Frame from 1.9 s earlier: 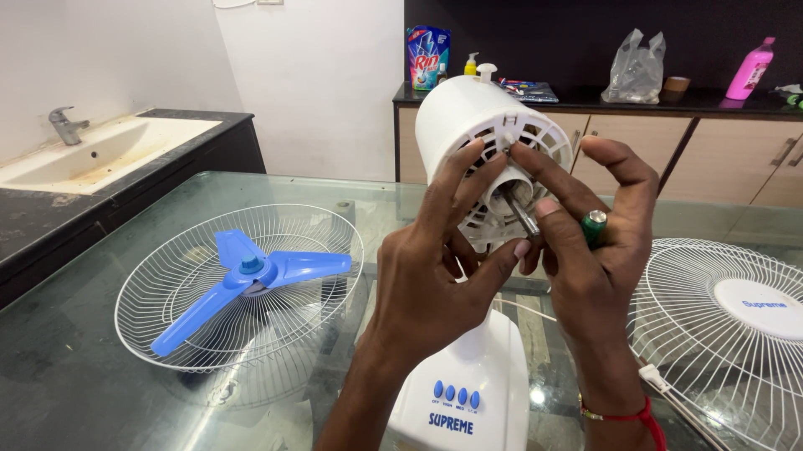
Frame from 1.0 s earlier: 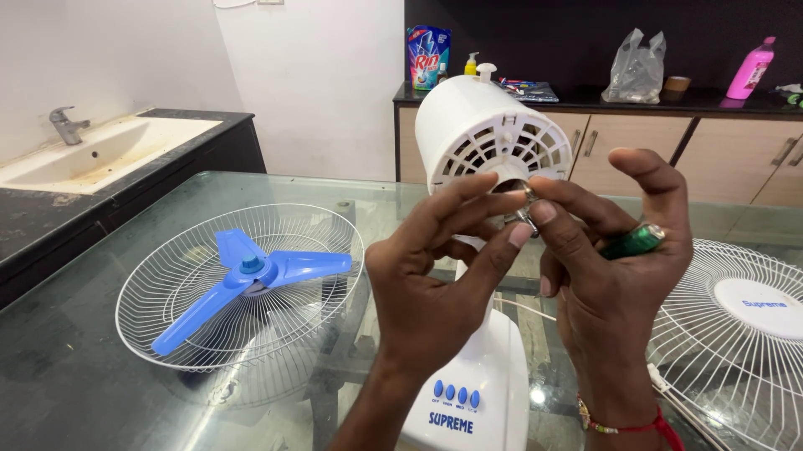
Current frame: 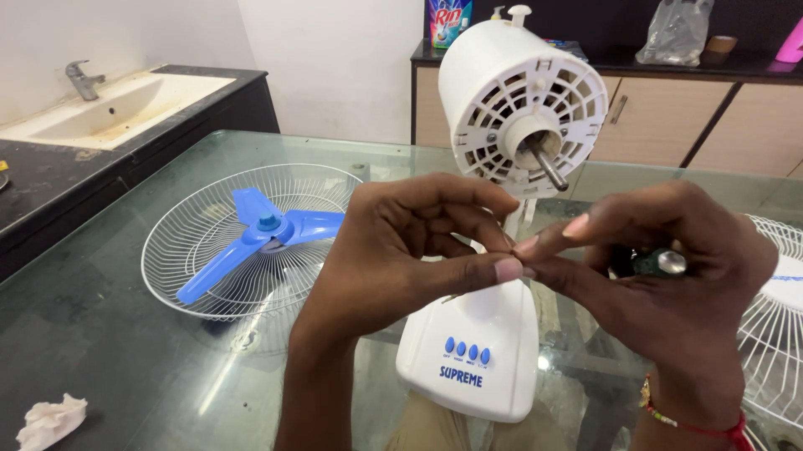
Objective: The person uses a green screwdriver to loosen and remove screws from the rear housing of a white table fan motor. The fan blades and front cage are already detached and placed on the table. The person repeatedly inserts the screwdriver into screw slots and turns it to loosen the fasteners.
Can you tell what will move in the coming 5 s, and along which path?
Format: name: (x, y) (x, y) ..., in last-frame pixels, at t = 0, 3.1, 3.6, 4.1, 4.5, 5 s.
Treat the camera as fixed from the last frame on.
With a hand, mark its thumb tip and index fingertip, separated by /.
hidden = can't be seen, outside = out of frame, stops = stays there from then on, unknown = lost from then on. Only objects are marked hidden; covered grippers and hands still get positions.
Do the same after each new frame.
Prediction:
left hand: (505, 268)/(509, 207) (352, 296)/(354, 287) (346, 293)/(349, 290) (353, 278)/(356, 276) (362, 280)/(363, 279) (357, 276)/(361, 270)

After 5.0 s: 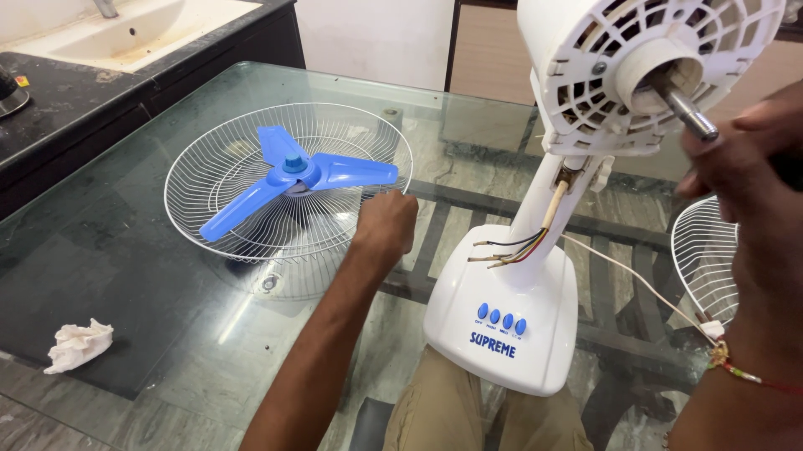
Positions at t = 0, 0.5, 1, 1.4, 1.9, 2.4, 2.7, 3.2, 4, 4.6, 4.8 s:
green screwdriver: hidden (719, 152) (763, 110) outside outside outside outside outside outside outside outside
small metal screw: (708, 51) (708, 51) (708, 51) (708, 51) (708, 51) (708, 51) (708, 51) (708, 51) (732, 55) (745, 47) (739, 55)
left hand: (396, 231)/(400, 225) (474, 162)/(472, 141) (634, 45)/(611, 34) (673, 66)/(663, 19) (661, 109)/outside (730, 135)/outside (784, 155)/outside (781, 152)/outside (795, 138)/(725, 28) (801, 133)/(731, 19) outside/(731, 18)
right hand: (708, 136)/(729, 146) (645, 111)/(673, 153) (760, 104)/(717, 126) outside outside outside (790, 143)/outside (771, 144)/outside (780, 143)/outside (787, 140)/outside (788, 139)/outside

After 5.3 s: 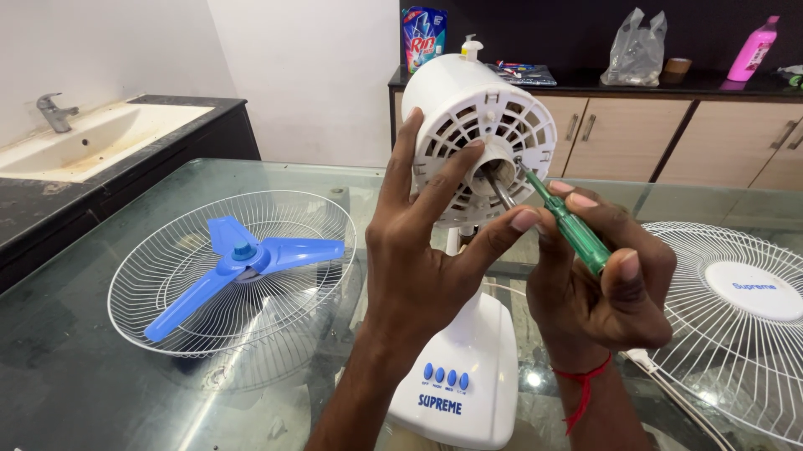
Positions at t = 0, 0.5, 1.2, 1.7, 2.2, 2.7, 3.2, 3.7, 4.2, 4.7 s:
left hand: (531, 221)/(480, 145) (532, 227)/(481, 153) (527, 220)/(478, 154) (524, 220)/(478, 151) (521, 220)/(477, 148) (523, 228)/(474, 149) (523, 230)/(474, 150) stops
right hand: (538, 224)/(622, 246) (547, 223)/(639, 252) (542, 225)/(609, 234) (542, 222)/(612, 232) (554, 224)/(619, 221) (539, 229)/(623, 251) (548, 230)/(631, 258) (549, 229)/(624, 277) (551, 229)/(636, 276) (548, 232)/(628, 275)

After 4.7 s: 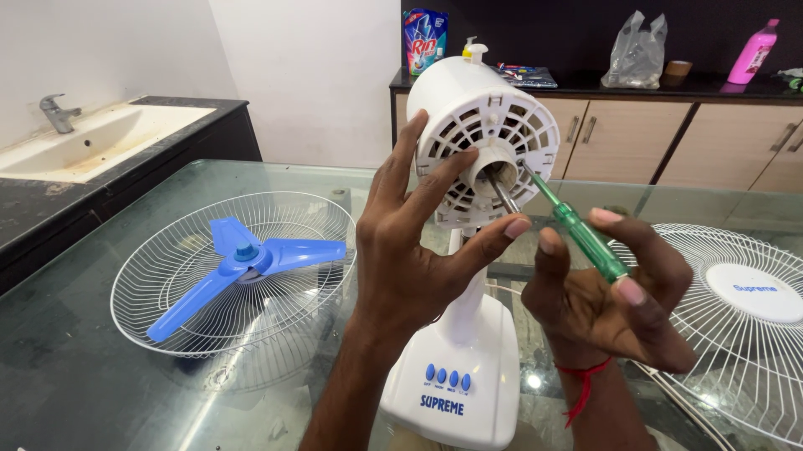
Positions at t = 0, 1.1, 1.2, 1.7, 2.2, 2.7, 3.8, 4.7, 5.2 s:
right hand: (549, 235)/(628, 277) (557, 233)/(632, 280) (557, 232)/(633, 278) (548, 233)/(628, 280) (556, 232)/(634, 278) (553, 218)/(627, 270) (546, 222)/(638, 277) (560, 221)/(627, 276) (555, 215)/(640, 268)

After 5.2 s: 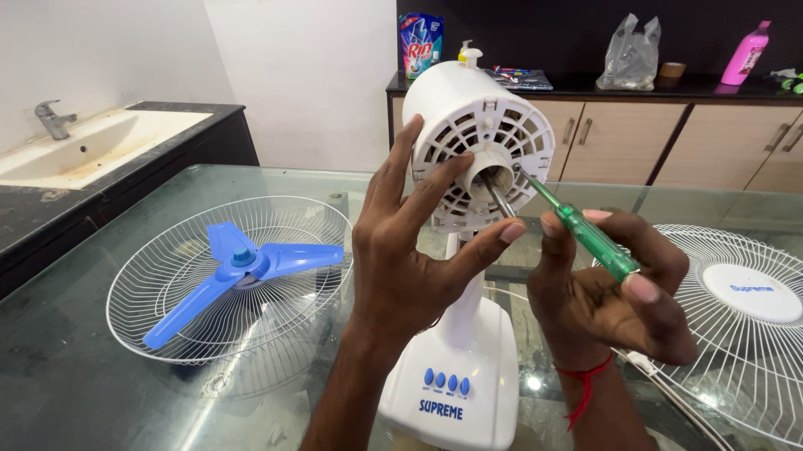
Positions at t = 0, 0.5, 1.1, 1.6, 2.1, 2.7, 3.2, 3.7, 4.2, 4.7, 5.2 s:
right hand: (550, 218)/(634, 269) (545, 220)/(635, 267) (543, 222)/(630, 272) (556, 224)/(622, 276) (553, 225)/(630, 274) (552, 218)/(651, 266) (563, 219)/(650, 264) (561, 224)/(638, 269) (553, 222)/(636, 272) (569, 220)/(652, 263) (564, 219)/(645, 263)

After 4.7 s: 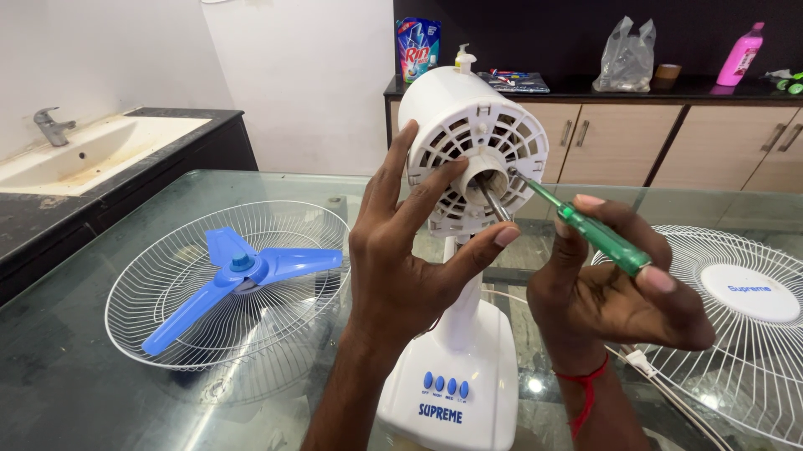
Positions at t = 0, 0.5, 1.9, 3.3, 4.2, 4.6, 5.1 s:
right hand: (564, 219)/(645, 261) (558, 219)/(638, 261) (555, 211)/(645, 253) (548, 212)/(634, 253) (555, 212)/(633, 253) (544, 204)/(648, 244) (539, 214)/(633, 251)

